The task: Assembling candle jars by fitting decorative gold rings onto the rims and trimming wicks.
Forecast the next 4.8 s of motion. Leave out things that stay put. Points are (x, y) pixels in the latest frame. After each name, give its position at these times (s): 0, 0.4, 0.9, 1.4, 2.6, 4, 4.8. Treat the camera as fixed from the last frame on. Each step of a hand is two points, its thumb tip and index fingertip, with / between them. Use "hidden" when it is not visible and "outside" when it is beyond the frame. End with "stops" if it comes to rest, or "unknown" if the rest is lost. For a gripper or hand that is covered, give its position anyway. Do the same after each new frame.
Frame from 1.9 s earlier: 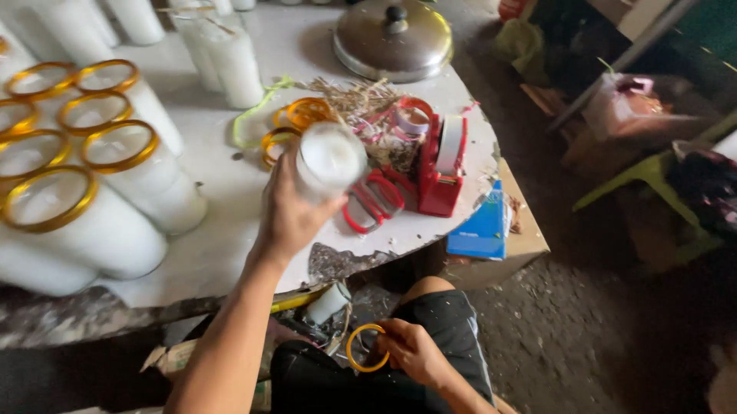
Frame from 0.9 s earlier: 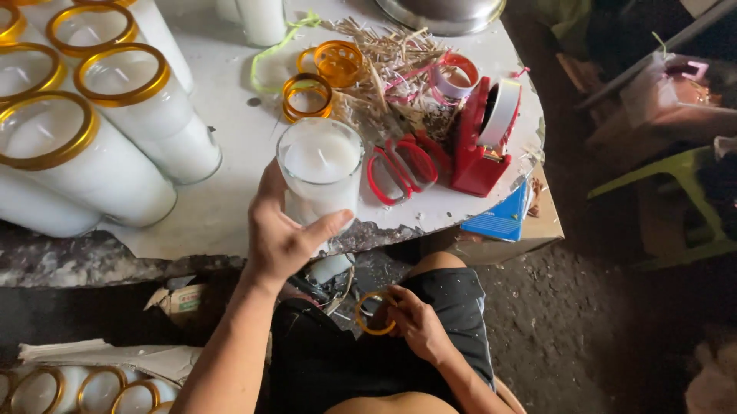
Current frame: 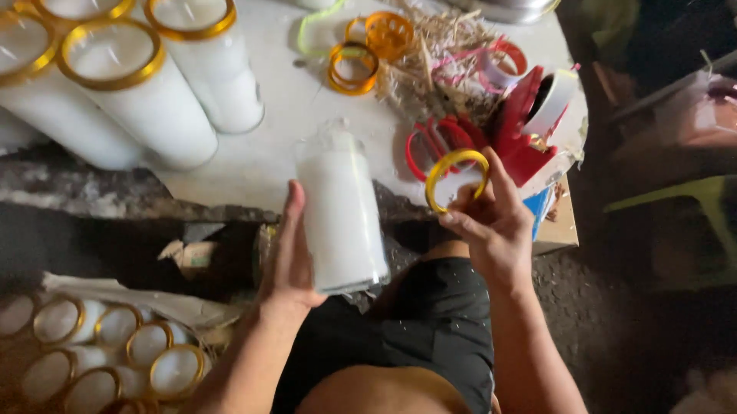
white candle in glass jar: (342, 219) (357, 250) (329, 253) (337, 248) (373, 136) (394, 133) (394, 128)
gold ring: (457, 182) (367, 189) (395, 161) (378, 143) (387, 100) (402, 98) (403, 98)
left hand: (300, 171)/(353, 184) (324, 209)/(360, 214) (292, 216)/(361, 221) (312, 206)/(363, 220) (403, 151)/(339, 59) (406, 140)/(356, 60) (404, 151)/(359, 68)
right hand: (442, 218)/(488, 158) (386, 224)/(389, 156) (407, 194)/(419, 139) (381, 201)/(396, 151) (397, 68)/(386, 52) (433, 124)/(446, 77) (462, 134)/(477, 105)

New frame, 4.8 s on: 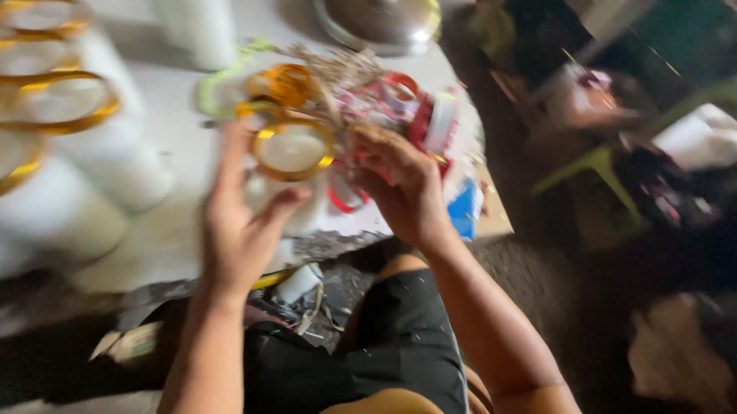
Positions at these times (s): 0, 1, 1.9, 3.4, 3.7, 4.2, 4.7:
white candle in glass jar: (295, 175) (290, 179) (290, 179) (306, 165) (299, 169) (285, 198) (284, 193)
gold ring: (293, 148) (286, 152) (286, 152) (297, 144) (294, 149) (280, 168) (278, 169)
left hand: (302, 197)/(241, 132) (421, 164)/(447, 189) (307, 229)/(314, 228) (340, 152)/(255, 110) (328, 161)/(260, 112) (306, 207)/(280, 123) (314, 215)/(250, 125)
right hand: (354, 169)/(361, 142) (424, 332)/(455, 343) (449, 256)/(461, 243) (401, 214)/(406, 201) (394, 201)/(398, 202) (314, 153)/(323, 156) (332, 210)/(338, 199)

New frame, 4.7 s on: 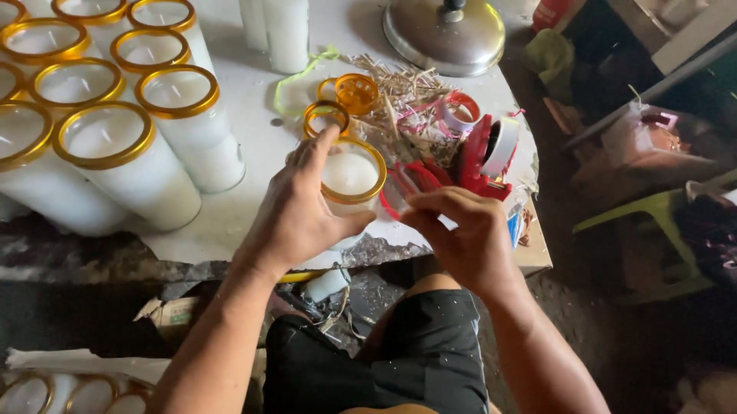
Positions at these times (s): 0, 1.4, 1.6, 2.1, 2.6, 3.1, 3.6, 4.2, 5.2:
white candle in glass jar: (348, 193) (337, 193) (334, 183) (339, 182) (343, 181) (343, 179) (357, 180) (357, 176) (335, 185)
gold ring: (350, 170) (339, 169) (334, 157) (337, 160) (343, 156) (344, 156) (358, 158) (359, 154) (326, 154)
left hand: (377, 218)/(335, 127) (361, 217)/(327, 139) (347, 183)/(316, 129) (386, 197)/(321, 136) (369, 220)/(319, 167) (354, 224)/(320, 163) (365, 212)/(318, 163) stops
right hand: (398, 215)/(405, 206) (374, 149)/(359, 134) (370, 158)/(364, 136) (384, 149)/(371, 130) (438, 76)/(408, 133) (359, 77)/(370, 103) (338, 161)/(354, 129) (345, 44)/(362, 71) (316, 109)/(337, 168)

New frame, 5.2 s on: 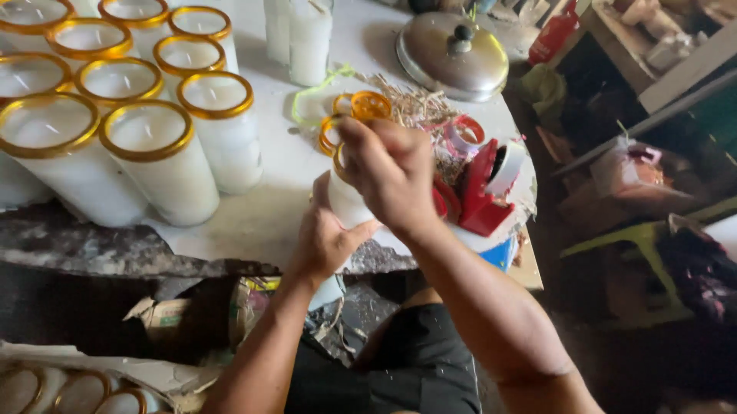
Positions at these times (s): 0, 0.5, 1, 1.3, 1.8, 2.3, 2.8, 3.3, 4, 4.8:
white candle in glass jar: (348, 193) (363, 192) (369, 189) (364, 187) (364, 187) (364, 187) (364, 187) (364, 187) (377, 185) (364, 190)
gold ring: (343, 163) (371, 165) (376, 164) (372, 162) (372, 162) (372, 162) (372, 162) (372, 162) (379, 160) (367, 173)
strip of clear tape: hidden hidden hidden hidden hidden hidden (450, 256) (430, 216) (419, 254) hidden
left hand: (376, 223)/(336, 169) (383, 224)/(336, 153) (368, 172)/(340, 131) (438, 257)/(405, 214) (475, 206)/(502, 239) (491, 226)/(498, 241) (401, 233)/(409, 235) (322, 164)/(329, 164) (385, 208)/(377, 166) (381, 222)/(354, 137)
right hand: (350, 120)/(364, 175) (548, 215)/(530, 238) (526, 203)/(531, 195) (508, 190)/(518, 180) (545, 332)/(563, 317) (450, 351)/(469, 348) (493, 290)/(507, 278) (468, 227)/(476, 225) (430, 278)/(446, 272) (403, 181)/(396, 161)

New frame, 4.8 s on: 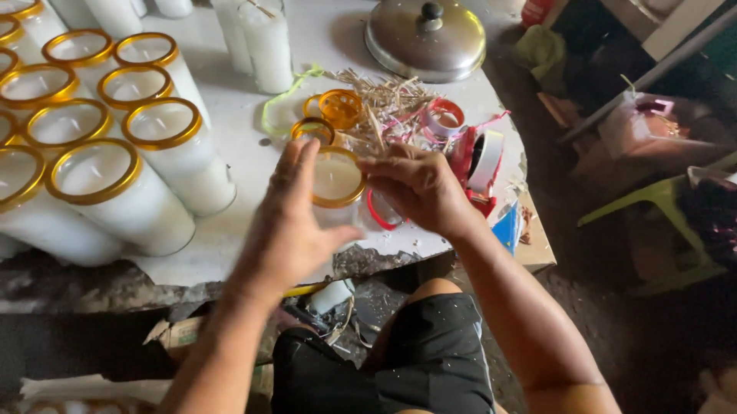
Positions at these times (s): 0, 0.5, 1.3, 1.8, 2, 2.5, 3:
white candle in glass jar: (335, 193) (329, 196) (318, 199) (309, 204) (306, 199) (296, 201) (266, 184)
gold ring: (335, 176) (329, 175) (318, 174) (307, 178) (304, 176) (295, 177) (259, 158)
left hand: (355, 224)/(311, 142) (355, 215)/(315, 137) (336, 241)/(287, 180) (314, 238)/(266, 177) (319, 241)/(256, 183) (315, 240)/(258, 179) (250, 218)/(242, 209)
right hand: (370, 180)/(359, 160) (393, 202)/(399, 203) (349, 140)/(335, 137) (364, 148)/(342, 157) (387, 65)/(370, 123) (371, 169)/(365, 211) (337, 216)/(335, 224)

